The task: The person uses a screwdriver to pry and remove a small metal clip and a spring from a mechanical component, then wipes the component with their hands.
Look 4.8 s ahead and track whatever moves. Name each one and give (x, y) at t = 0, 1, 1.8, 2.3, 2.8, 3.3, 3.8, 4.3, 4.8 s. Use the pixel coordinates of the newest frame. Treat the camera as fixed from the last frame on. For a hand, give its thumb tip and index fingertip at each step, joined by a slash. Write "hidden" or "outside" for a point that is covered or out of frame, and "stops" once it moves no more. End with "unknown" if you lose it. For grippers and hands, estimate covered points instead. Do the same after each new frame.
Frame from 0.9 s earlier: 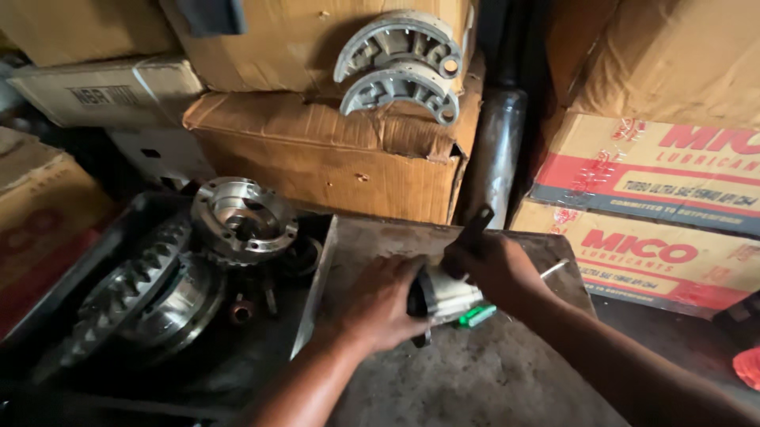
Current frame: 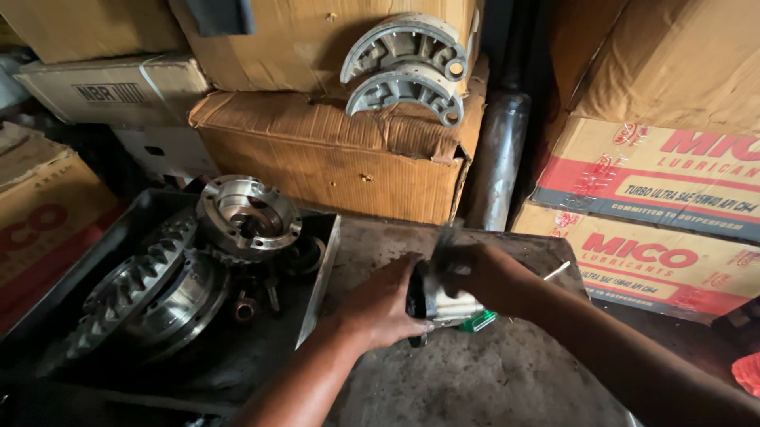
flat dark metal bar tool: (443, 253) (455, 247) (454, 240) (448, 277) (451, 267) (453, 267) (449, 248) (449, 235) (452, 283)
left hand: (432, 324)/(422, 260) (426, 323)/(412, 247) stops
right hand: (446, 281)/(438, 274) (452, 272)/(440, 263) (446, 259)/(438, 253) (445, 300)/(438, 288) (443, 285)/(436, 275) (448, 285)/(443, 276) (444, 265)/(437, 257) (440, 260)/(430, 251) (453, 302)/(444, 293)

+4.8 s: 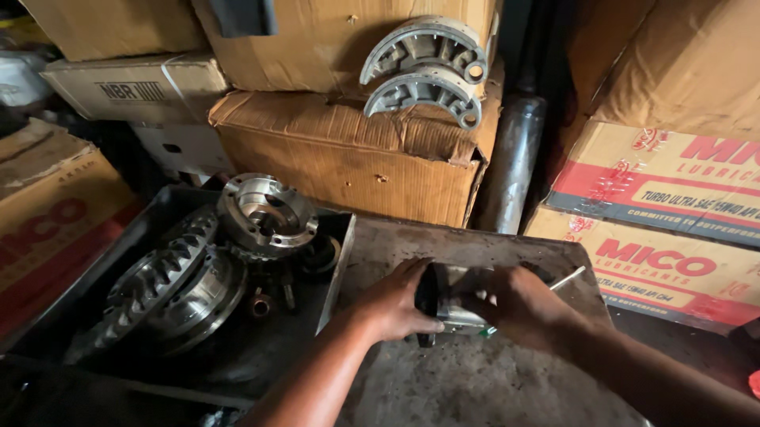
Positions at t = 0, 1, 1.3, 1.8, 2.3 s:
flat dark metal bar tool: (465, 286) (474, 275) (478, 274) (482, 269) (481, 268)

